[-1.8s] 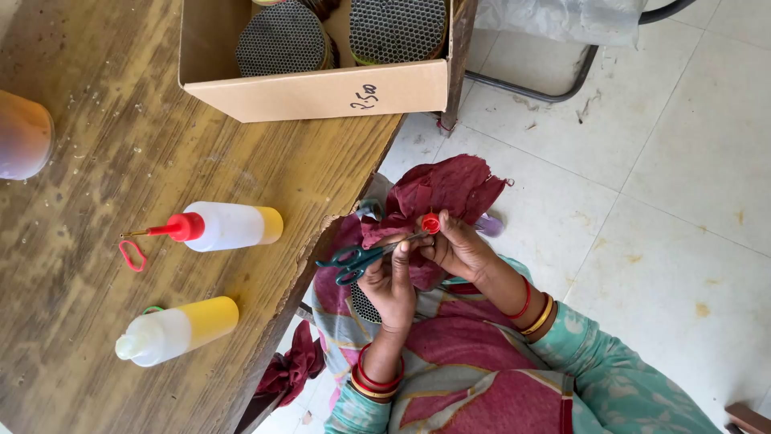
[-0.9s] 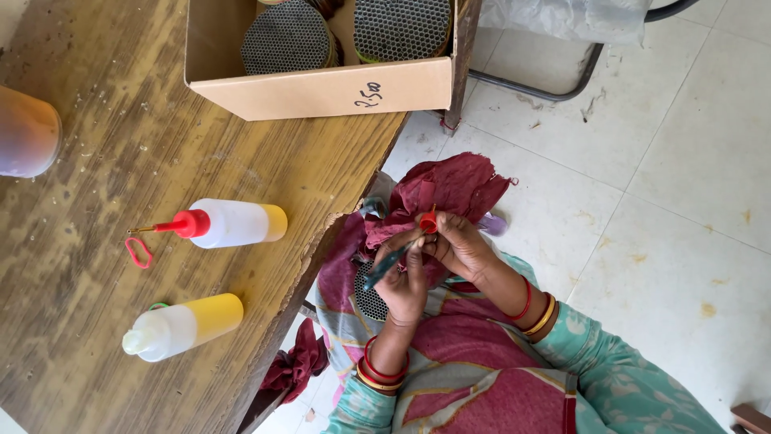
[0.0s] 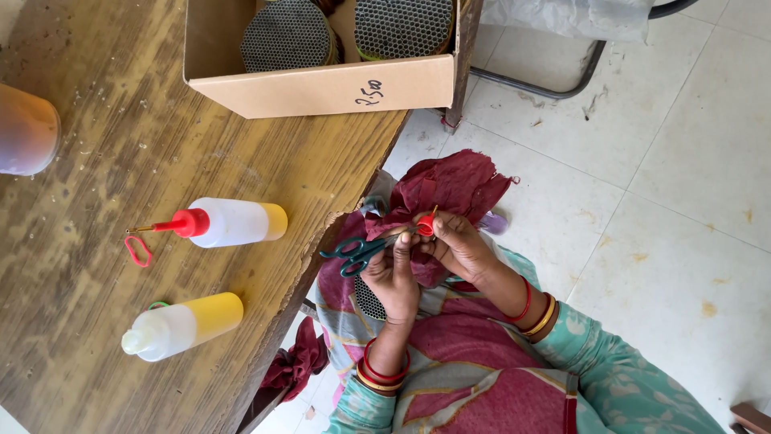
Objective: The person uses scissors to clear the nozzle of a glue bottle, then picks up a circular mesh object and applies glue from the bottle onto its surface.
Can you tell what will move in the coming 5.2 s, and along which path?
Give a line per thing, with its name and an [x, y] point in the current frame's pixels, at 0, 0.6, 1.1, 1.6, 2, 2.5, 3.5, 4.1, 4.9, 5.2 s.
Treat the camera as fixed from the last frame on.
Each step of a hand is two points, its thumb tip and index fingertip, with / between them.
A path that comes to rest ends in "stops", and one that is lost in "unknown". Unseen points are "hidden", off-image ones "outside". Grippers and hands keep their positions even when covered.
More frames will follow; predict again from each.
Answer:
green-handled scissors: [371, 247] [353, 257] outside outside [395, 200] [382, 206] [73, 402] [123, 391] stops
red nozzle cap with brass tip: [425, 225] [434, 220] [466, 204] [460, 202] [470, 199] [446, 196] [444, 189] [259, 283] [230, 276] [242, 301]
uncapped squeeze bottle of yellow glue: [183, 327] [183, 327] [183, 327] [183, 327] [183, 327] [183, 327] [183, 327] [183, 327] [230, 381] [462, 253]
left hand: [405, 238]/[405, 229] [391, 253]/[392, 245] [179, 416]/[175, 408] [191, 406]/[190, 398] [422, 203]/[423, 200] [412, 211]/[410, 207] outside [204, 343]/[98, 331] [271, 389]/[206, 364] [400, 292]/[392, 263]
right hand: [441, 220]/[420, 218] [452, 209]/[427, 217] [473, 218]/[452, 212] [453, 215]/[448, 202] [478, 202]/[464, 199] [444, 209]/[435, 201] [431, 216]/[429, 202] [213, 384]/[180, 365] [234, 420]/[176, 344] [444, 285]/[442, 240]

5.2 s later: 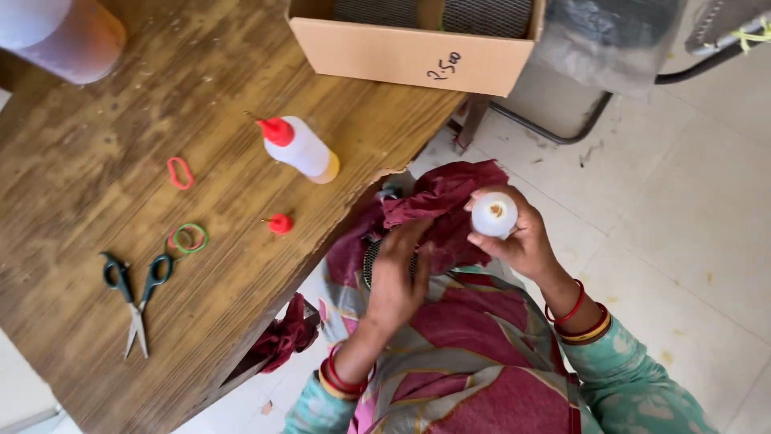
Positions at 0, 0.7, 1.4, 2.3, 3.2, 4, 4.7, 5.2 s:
green-handled scissors: [136, 301] [136, 301] [136, 301] [136, 301] [136, 301] [136, 308] [143, 375] [135, 386]
uncapped squeeze bottle of yellow glue: [494, 215] [473, 230] [458, 241] [463, 212] [454, 249] [139, 378] [81, 402] [77, 395]
maroon cloth rag: [446, 207] [469, 218] [458, 215] [446, 223] [439, 220] stops
left hand: [426, 249]/[424, 219] [442, 233]/[451, 212] [424, 241]/[426, 235] [435, 231]/[431, 239] [398, 302]/[383, 268] [149, 401]/[80, 412] [87, 405]/outside [82, 393]/outside
right hand: [471, 245]/[476, 203] [454, 250]/[456, 220] [447, 248]/[451, 222] [454, 228]/[463, 196] [433, 283]/[430, 237] [145, 280]/[114, 307] [182, 393]/[131, 355] [180, 405]/[140, 366]

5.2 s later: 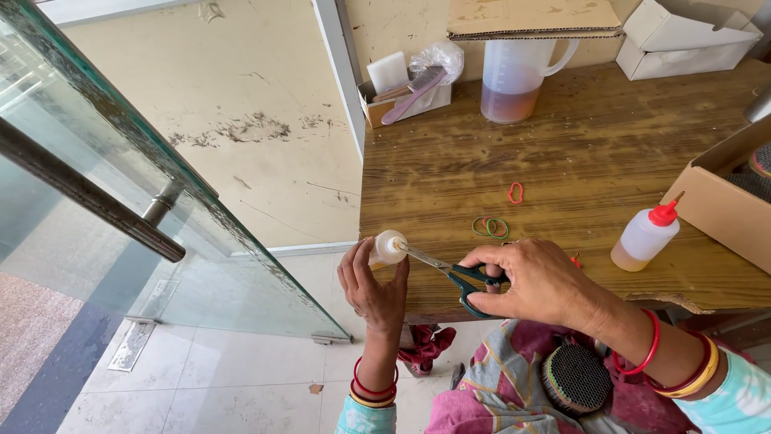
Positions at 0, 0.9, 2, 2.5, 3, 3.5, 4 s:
green-handled scissors: [455, 271] [470, 260] [615, 334] [714, 428] [757, 420] [712, 357] [528, 243]
maroon cloth rag: [651, 392] [651, 392] [651, 392] [668, 386] [676, 376] [676, 376] [664, 385]
left hand: [403, 250]/[371, 238] [416, 245]/[383, 233] [554, 366]/[558, 348] [623, 367]/[625, 359] [610, 365]/[619, 353] [580, 372]/[589, 351] [418, 250]/[381, 214]
right hand: [472, 303]/[464, 264] [490, 289]/[477, 258] [665, 381]/[635, 315] outside/[740, 430] outside [768, 404]/[749, 344] [554, 273]/[544, 227]

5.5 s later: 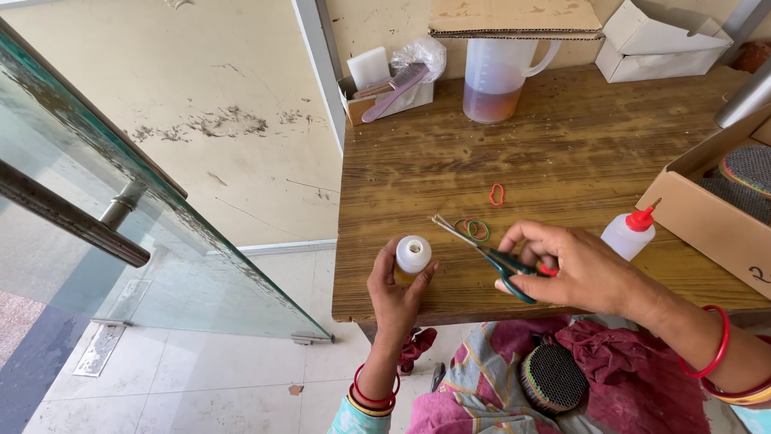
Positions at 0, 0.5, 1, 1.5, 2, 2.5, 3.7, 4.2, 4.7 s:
green-handled scissors: [488, 253] [489, 280] [471, 277] [489, 288] [495, 284] [483, 277] [470, 285] [484, 260] [483, 253]
uncapped squeeze bottle of yellow glue: [412, 256] [416, 255] [426, 260] [420, 260] [420, 260] [428, 260] [418, 255] [416, 254] [416, 249]
left hand: [435, 266]/[407, 240] [428, 264]/[409, 235] [447, 272]/[424, 243] [443, 274]/[420, 241] [439, 269]/[418, 239] [453, 280]/[431, 242] [433, 262]/[410, 236] [440, 257]/[410, 235] [440, 261]/[415, 232]
right hand: [509, 289]/[504, 255] [502, 283]/[499, 301] [494, 309]/[483, 273] [511, 304]/[500, 302] [500, 291]/[501, 298] [500, 299]/[493, 289] [482, 316]/[486, 294] [492, 290]/[497, 271] [500, 282]/[499, 240]

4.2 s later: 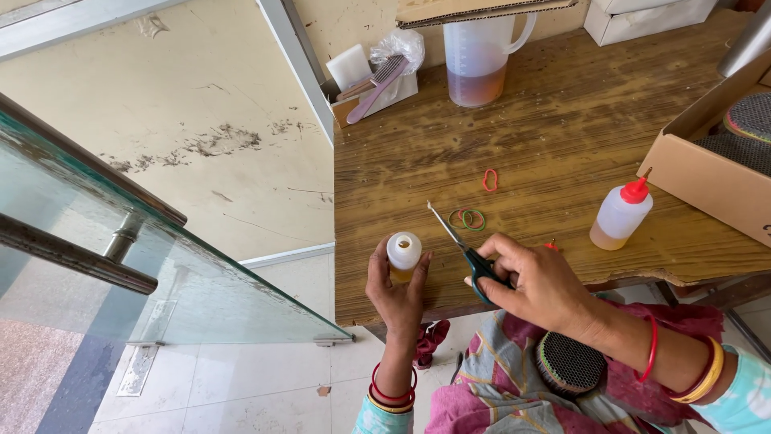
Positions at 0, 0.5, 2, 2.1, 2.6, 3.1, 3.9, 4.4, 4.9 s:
green-handled scissors: [470, 254] [467, 248] [520, 269] [580, 300] [690, 419] [697, 421] [669, 390] [452, 254] [430, 246]
uncapped squeeze bottle of yellow glue: [404, 256] [404, 250] [392, 263] [392, 263] [392, 263] [392, 263] [392, 263] [392, 263] [382, 261]
maroon cloth rag: [657, 344] [657, 344] [657, 344] [657, 344] [711, 361] [712, 375] [627, 347] [625, 356] [625, 356]
left hand: [428, 255]/[396, 238] [429, 260]/[401, 233] [449, 314]/[426, 307] [535, 366]/[528, 355] [607, 356]/[604, 346] [620, 378]/[629, 367] [540, 365]/[542, 335] [396, 267]/[363, 232] [397, 271]/[373, 238]
right hand: [481, 283]/[484, 263] [488, 275]/[482, 232] [544, 309]/[536, 256] [615, 340]/[605, 280] outside/[721, 420] outside/[713, 411] outside/[684, 373] [470, 286]/[466, 242] [448, 266]/[440, 239]

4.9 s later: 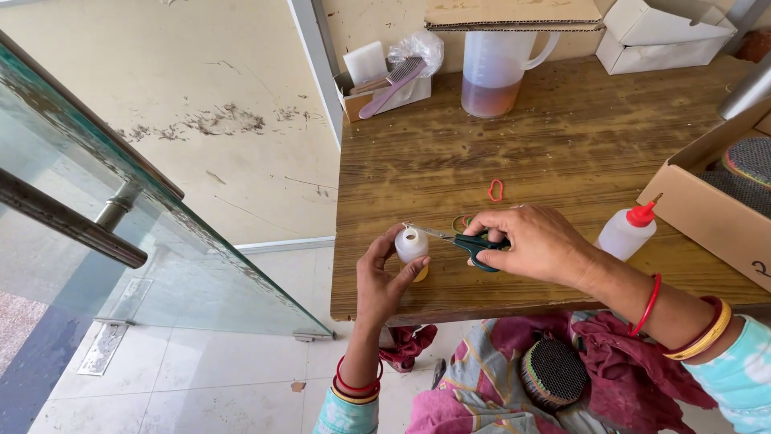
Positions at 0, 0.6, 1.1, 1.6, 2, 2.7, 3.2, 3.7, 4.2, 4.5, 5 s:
green-handled scissors: [463, 241] [458, 250] [452, 254] [449, 268] [464, 226] [448, 233] [432, 233] stops
uncapped squeeze bottle of yellow glue: [412, 251] [404, 251] [410, 252] [408, 248] [415, 254] [417, 307] [591, 411] outside outside [627, 432] [645, 418]
maroon cloth rag: [636, 362] [636, 362] [636, 362] [636, 362] [636, 362] [636, 362] [636, 362] [713, 420] [700, 408] [694, 403] [754, 409]
left hand: [428, 262]/[406, 228] [433, 256]/[394, 238] [435, 252]/[406, 230] [437, 243]/[404, 226] [443, 258]/[413, 224] [447, 324]/[417, 280] outside/[599, 390] [691, 387]/[681, 379] [642, 424]/[660, 426] [640, 410]/[641, 403] [694, 406]/[698, 390]
right hand: [481, 263]/[474, 236] [479, 280]/[478, 239] [476, 283]/[472, 249] [461, 296]/[466, 264] [476, 252]/[483, 224] [475, 227]/[476, 226] outside/[618, 372] outside outside/[640, 424] outside/[641, 415] [628, 411]/[664, 402]

